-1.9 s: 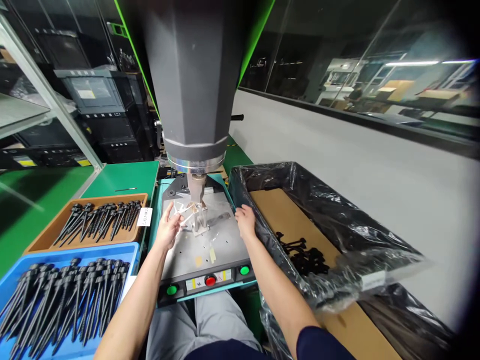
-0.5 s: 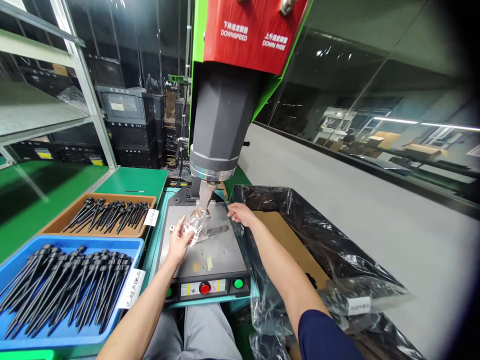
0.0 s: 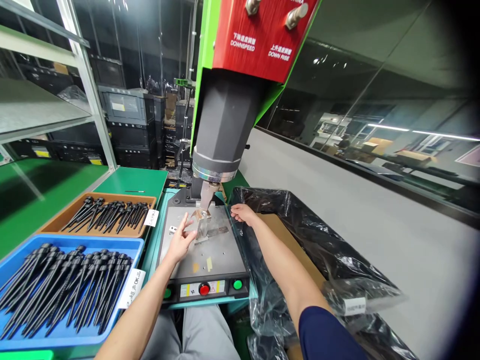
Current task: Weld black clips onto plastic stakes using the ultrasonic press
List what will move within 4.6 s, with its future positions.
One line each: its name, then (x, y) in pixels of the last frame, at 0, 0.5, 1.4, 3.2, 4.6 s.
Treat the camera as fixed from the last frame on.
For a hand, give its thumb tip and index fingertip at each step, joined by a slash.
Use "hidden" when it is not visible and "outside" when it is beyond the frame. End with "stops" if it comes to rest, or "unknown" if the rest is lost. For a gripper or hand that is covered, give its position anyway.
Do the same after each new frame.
left hand: (196, 231)/(186, 214) (183, 207)/(187, 206) (190, 227)/(178, 215) outside (101, 345)/(99, 339)

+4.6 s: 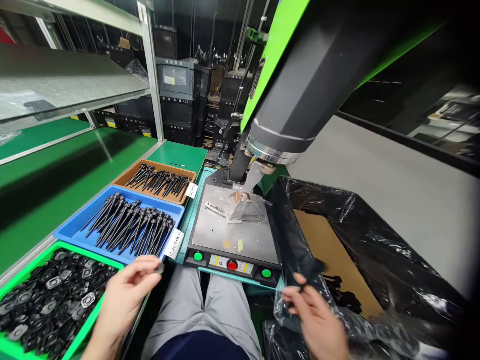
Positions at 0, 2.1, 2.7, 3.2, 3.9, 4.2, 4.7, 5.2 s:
clear plastic film strip: (243, 203) (243, 203) (243, 203) (243, 203) (245, 204) (241, 200) (237, 196) (235, 194)
black plastic stake: (298, 289) hidden (241, 293) (243, 282) (227, 231) (250, 216) (245, 203) (242, 202)
small black clip: (160, 268) (214, 260) (237, 261) hidden hidden hidden hidden hidden
left hand: (157, 275)/(154, 270) (209, 263)/(209, 260) (235, 260)/(235, 261) (223, 205)/(223, 209) (238, 193)/(235, 190) (243, 200)/(232, 189) (238, 194)/(226, 184) (236, 191)/(224, 182)

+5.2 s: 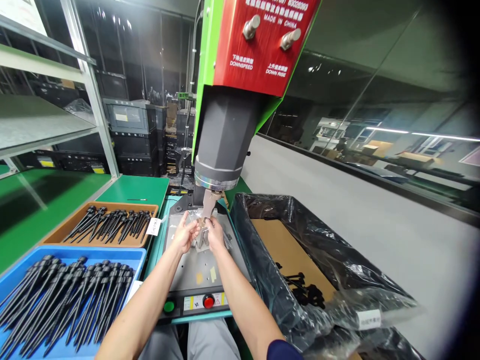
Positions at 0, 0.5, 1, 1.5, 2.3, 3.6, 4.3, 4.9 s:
clear plastic film strip: (199, 222) (201, 225) (201, 227) (204, 233) (204, 228) (206, 229) (208, 231) (206, 226)
left hand: (198, 220)/(186, 212) (197, 223)/(186, 215) (197, 226)/(185, 215) (199, 226)/(185, 215) (204, 239)/(200, 232) (208, 255)/(205, 251) (205, 248)/(202, 245) (191, 213)/(193, 212)
right hand: (207, 220)/(206, 215) (206, 224)/(210, 217) (213, 249)/(217, 235) (223, 239)/(219, 242) (233, 244)/(219, 244) (233, 236)/(232, 236) (232, 240)/(234, 239) (233, 233)/(235, 233)

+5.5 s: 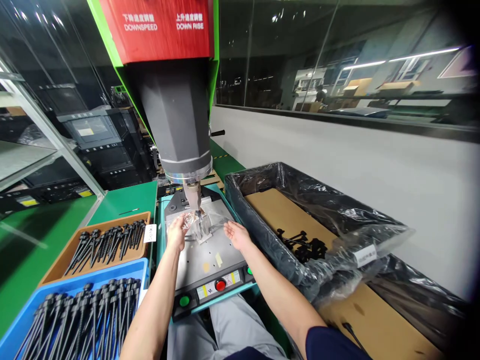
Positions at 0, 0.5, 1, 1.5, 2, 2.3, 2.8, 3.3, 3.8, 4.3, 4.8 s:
black plastic stake: (200, 225) (200, 225) (200, 225) (200, 225) (200, 225) (200, 225) (200, 225) (200, 225) (199, 223) (198, 229) (207, 246)
left hand: (183, 216)/(185, 214) (183, 218)/(185, 217) (178, 221)/(183, 221) (180, 293)/(169, 282) (181, 303)/(168, 289) (177, 301)/(169, 289) (196, 263)/(190, 254) (196, 227)/(194, 228) (196, 224)/(193, 224) (195, 220)/(191, 218) (198, 227)/(192, 223)
right hand: (227, 221)/(230, 222) (228, 226)/(229, 227) (234, 225)/(234, 231) (254, 266)/(255, 254) (255, 271)/(261, 255) (255, 271)/(261, 254) (255, 268)/(258, 255) (201, 270)/(198, 265) (200, 229)/(199, 224) (198, 216)/(196, 211) (207, 232)/(207, 227)

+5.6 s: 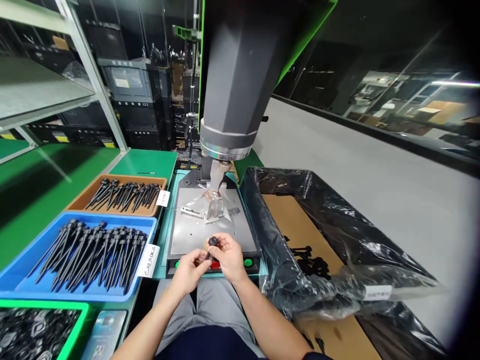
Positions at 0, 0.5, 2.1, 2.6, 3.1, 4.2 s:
black plastic stake: (209, 252) (102, 273) hidden hidden hidden hidden
black plastic stake: hidden hidden hidden hidden (314, 290) (215, 268)
left hand: (212, 263)/(210, 261) (105, 271)/(103, 266) unknown
right hand: (208, 246)/(211, 238) (205, 260)/(204, 256) unknown

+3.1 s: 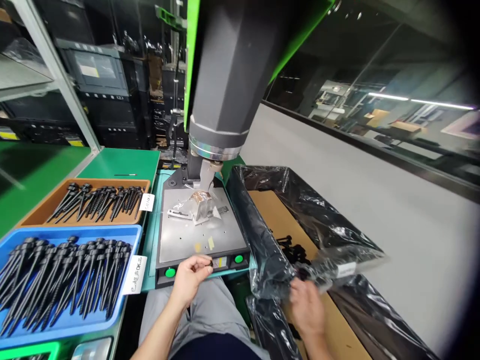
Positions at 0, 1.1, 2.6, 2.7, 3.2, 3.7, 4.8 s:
black plastic stake: (301, 279) (211, 272) (205, 249) (208, 241) (213, 207) (213, 203) hidden
left hand: (213, 268)/(209, 265) (203, 271)/(203, 267) (202, 201)/(195, 195) (204, 200)/(193, 192) stops
right hand: (297, 281)/(291, 286) (208, 275)/(208, 284) (187, 222)/(186, 223) (191, 218)/(189, 219) (208, 204)/(208, 198) (206, 199)/(206, 193) unknown

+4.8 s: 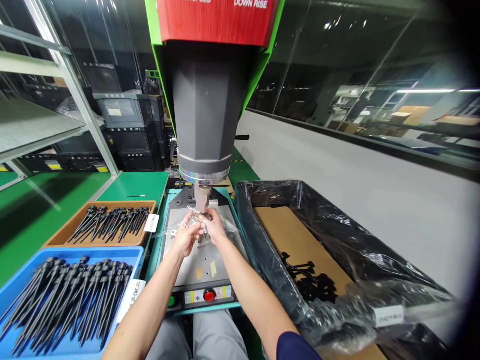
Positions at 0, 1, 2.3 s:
left hand: (201, 223)/(192, 212) (202, 219)/(191, 213) (169, 296)/(164, 280)

